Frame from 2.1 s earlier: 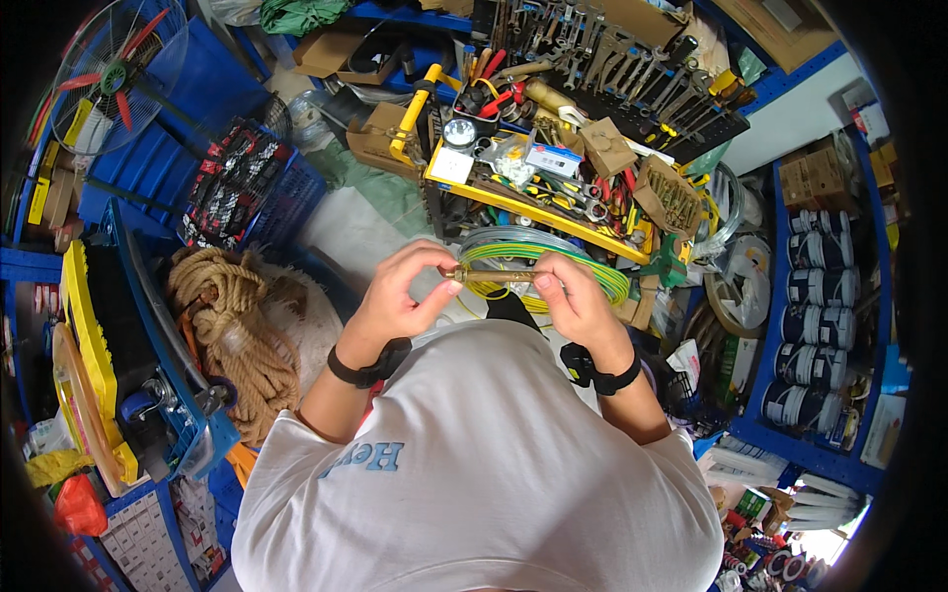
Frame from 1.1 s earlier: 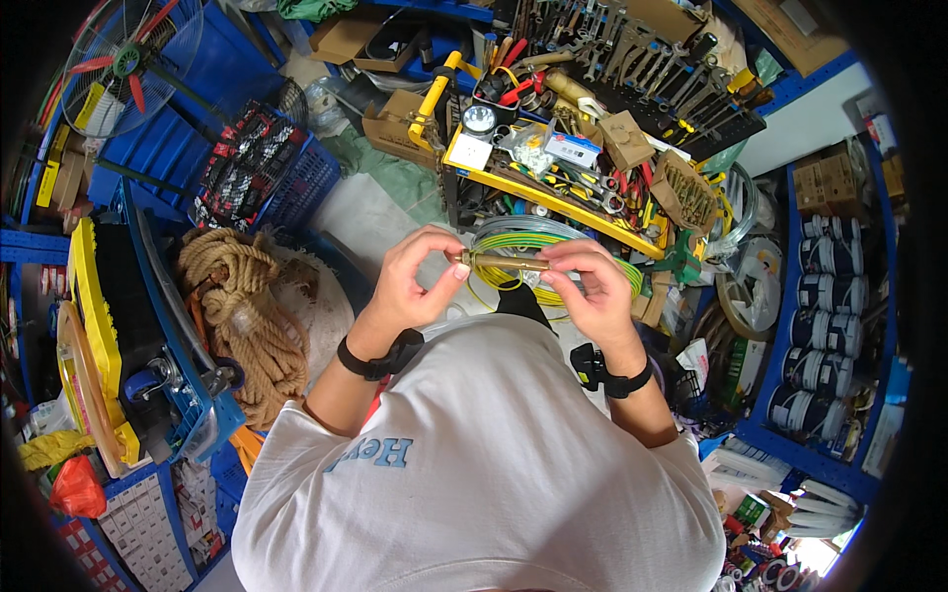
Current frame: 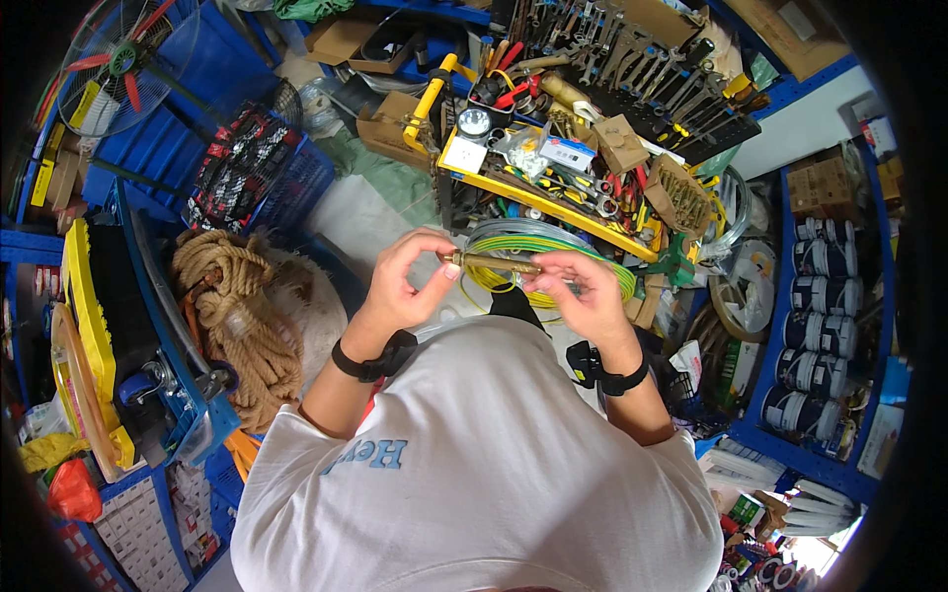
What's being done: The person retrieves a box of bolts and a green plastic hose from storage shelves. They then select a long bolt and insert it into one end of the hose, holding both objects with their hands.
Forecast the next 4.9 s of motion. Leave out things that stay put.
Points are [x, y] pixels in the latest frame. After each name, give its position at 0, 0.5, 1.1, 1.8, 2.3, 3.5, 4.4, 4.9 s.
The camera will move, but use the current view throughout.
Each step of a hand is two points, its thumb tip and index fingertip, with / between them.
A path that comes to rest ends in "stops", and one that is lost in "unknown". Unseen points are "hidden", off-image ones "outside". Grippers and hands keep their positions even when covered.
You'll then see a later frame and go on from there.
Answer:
brass-coloured expansion bolt: [492, 262] [498, 262] [507, 271] [563, 245] [679, 227] [670, 184] [639, 154] [621, 155]
left hand: [454, 267]/[449, 253] [460, 265]/[455, 253] [466, 275]/[462, 261] [527, 238]/[530, 222] [545, 207]/[546, 200] [543, 144]/[543, 143] [618, 150]/[618, 139] [602, 152]/[605, 141]
right hand: [540, 280]/[541, 268] [545, 280]/[544, 262] [554, 280]/[554, 269] [588, 268]/[595, 257] [678, 219]/[679, 224] [669, 189]/[667, 195] [658, 170]/[662, 163] [644, 170]/[642, 167]

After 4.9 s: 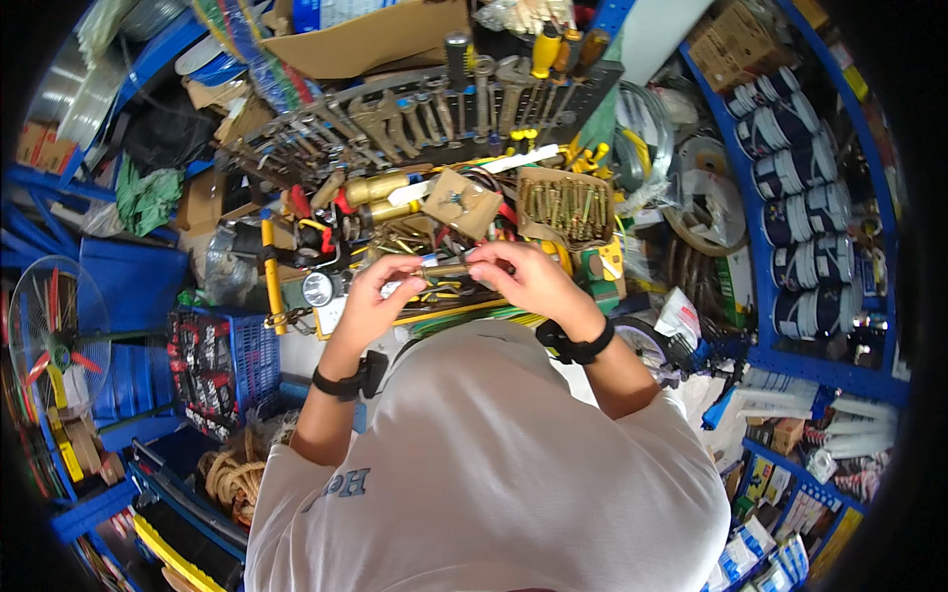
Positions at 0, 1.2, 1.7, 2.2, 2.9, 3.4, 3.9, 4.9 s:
brass-coloured expansion bolt: hidden hidden hidden hidden [427, 332] [424, 420] [510, 417] [645, 367]
left hand: [421, 283]/[420, 262] [397, 251]/[402, 236] [387, 251]/[390, 241] [388, 252]/[389, 241] [423, 343]/[417, 331] [412, 417]/[419, 417] [483, 411]/[490, 405] [619, 380]/[622, 362]
right hand: [476, 273]/[476, 262] [548, 230]/[548, 226] [523, 282]/[525, 275] [526, 256]/[528, 250] [452, 343]/[444, 327] [444, 433]/[435, 426] [530, 431]/[530, 414] [669, 369]/[669, 355]

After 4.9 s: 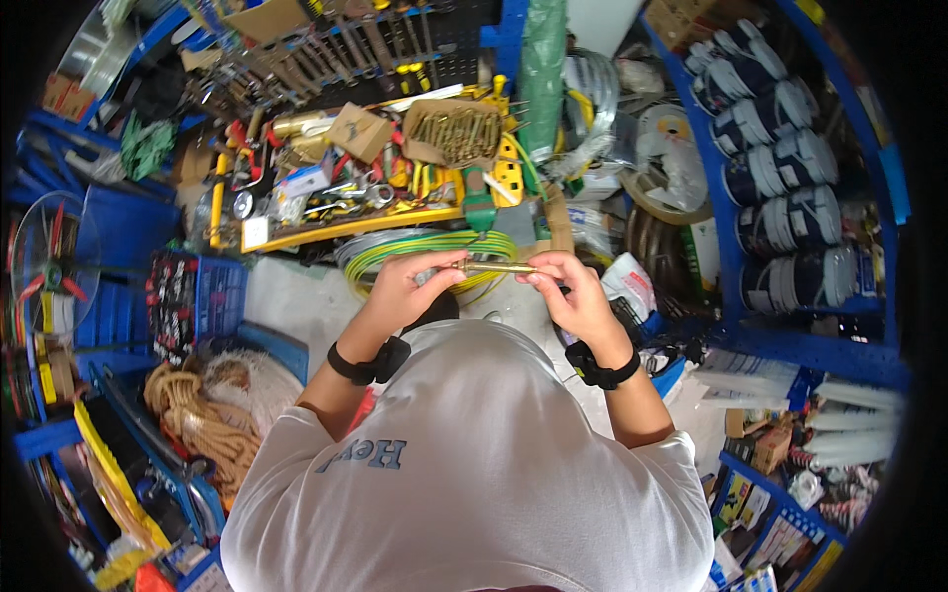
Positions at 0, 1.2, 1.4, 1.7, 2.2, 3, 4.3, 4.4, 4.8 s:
brass-coloured expansion bolt: [496, 268] [498, 282] [500, 282] [505, 281] [503, 280] [496, 277] [514, 209] [514, 199] [516, 171]
left hand: [457, 275]/[462, 255] [461, 290]/[467, 271] [467, 298]/[472, 275] [470, 296]/[472, 274] [469, 295]/[471, 273] [465, 285]/[468, 265] [431, 192]/[432, 187] [431, 192]/[430, 188] [431, 181]/[434, 175]
right hand: [536, 278]/[535, 261] [537, 286]/[536, 271] [542, 286]/[538, 276] [545, 283]/[542, 274] [542, 286]/[541, 274] [525, 293]/[527, 272] [501, 226]/[507, 224] [501, 216]/[507, 215] [507, 191]/[511, 189]

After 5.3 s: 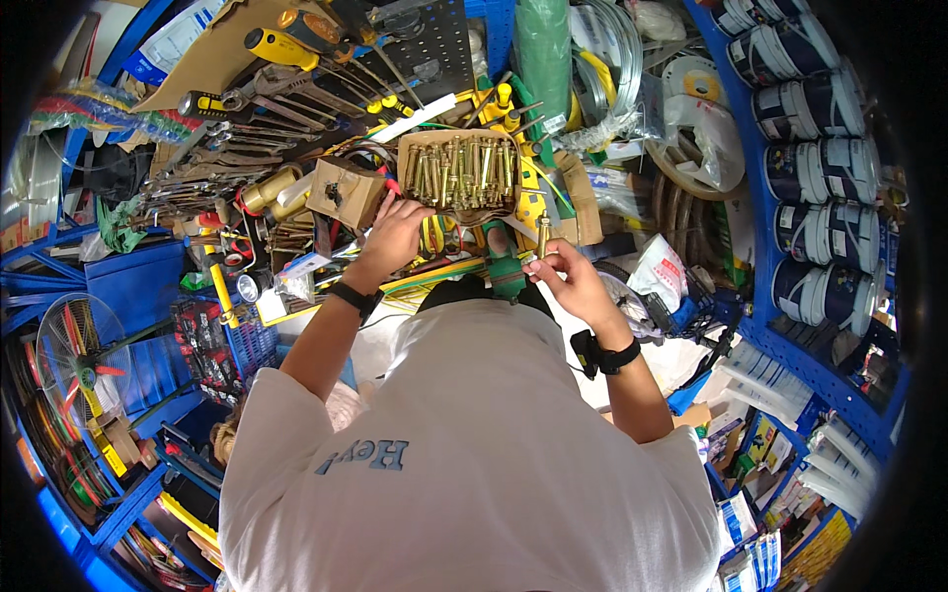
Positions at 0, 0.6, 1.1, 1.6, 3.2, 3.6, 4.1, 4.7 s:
brass-coloured expansion bolt: [542, 240] [530, 245] [529, 243] [535, 235] [520, 245] [507, 253] [501, 250] [489, 198]
left hand: [415, 226]/[431, 213] [420, 231]/[434, 214] [422, 167]/[420, 159] [450, 182]/[415, 148] [433, 173]/[409, 175] [437, 177]/[414, 177] [432, 174]/[407, 172] [420, 172]/[405, 177]
right hand: [535, 266]/[540, 257] [526, 273]/[533, 267] [526, 275]/[532, 266] [526, 259]/[534, 256] [514, 269]/[522, 267] [502, 277]/[511, 273] [496, 274]/[507, 271] [478, 218]/[487, 225]

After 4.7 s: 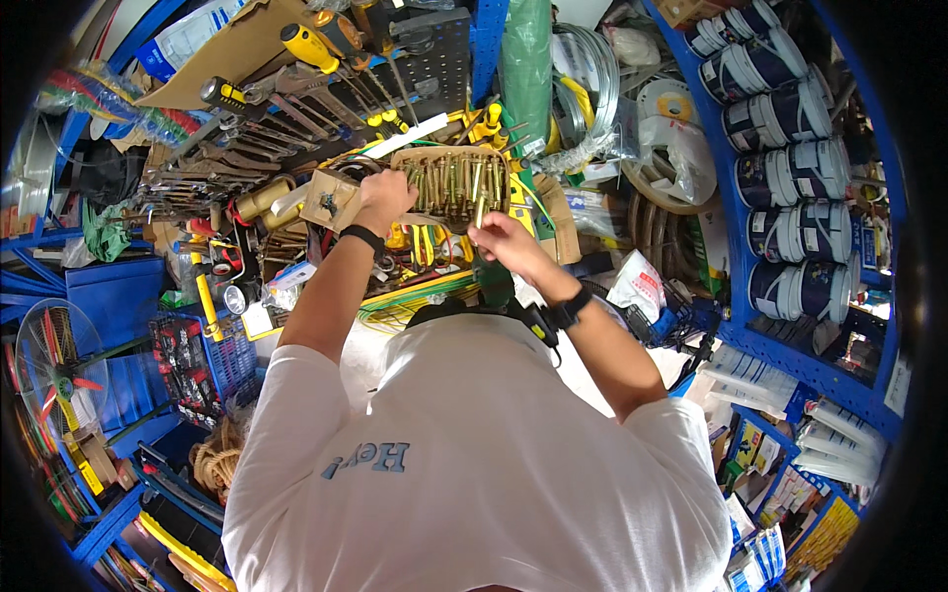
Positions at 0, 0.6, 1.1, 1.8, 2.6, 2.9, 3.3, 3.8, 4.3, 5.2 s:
brass-coloured expansion bolt: [480, 212] [426, 218] hidden hidden hidden hidden hidden hidden hidden hidden
brass-coloured expansion bolt: hidden hidden hidden hidden hidden hidden [234, 256] [467, 281] [569, 325] [556, 342]
left hand: [411, 188]/[396, 193] [408, 221]/[403, 220] [438, 174]/[437, 153] [397, 210]/[393, 202] [279, 247]/[270, 248] [283, 248]/[278, 247] [252, 245]/[238, 231] [425, 287]/[417, 251] [533, 324]/[536, 293] [516, 353]/[523, 329]
right hand: [470, 230]/[477, 238] [446, 222]/[447, 217] [515, 279]/[515, 269] [524, 284]/[523, 277] [475, 281]/[474, 272] [466, 279]/[467, 274] [497, 281]/[496, 267] [499, 321]/[499, 273] [592, 347]/[588, 327] [591, 349]/[589, 338]

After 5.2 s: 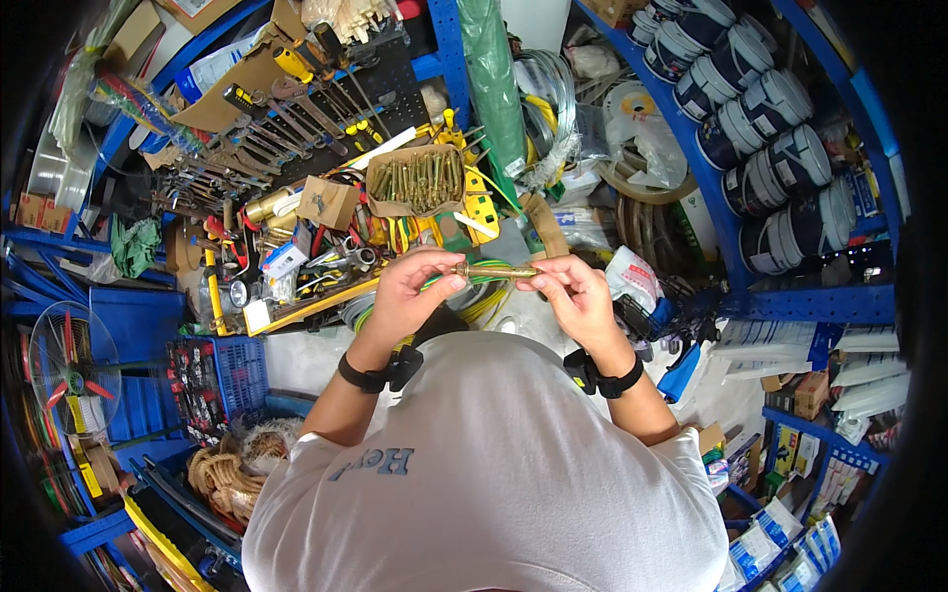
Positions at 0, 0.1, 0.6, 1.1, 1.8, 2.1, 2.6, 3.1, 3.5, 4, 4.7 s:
brass-coloured expansion bolt: [498, 271] [497, 272] [498, 276] [500, 279] [496, 281] [498, 286] [494, 283] [503, 289] [489, 287] [459, 286] [429, 251]
left hand: [458, 282]/[460, 256] [457, 283]/[460, 259] [456, 285]/[461, 262] [459, 291]/[465, 268] [458, 289]/[461, 265] [460, 294]/[464, 276] [458, 291]/[460, 271] [461, 298]/[466, 279] [459, 294]/[459, 273] [422, 289]/[426, 273] [401, 184]/[379, 188]
right hand: [539, 279]/[534, 268] [539, 280]/[535, 269] [535, 288]/[535, 281] [540, 286]/[538, 285] [538, 290]/[540, 282] [535, 293]/[537, 308] [533, 292]/[538, 289] [541, 290]/[543, 304] [529, 293]/[528, 293] [489, 295]/[496, 290] [445, 253]/[456, 267]

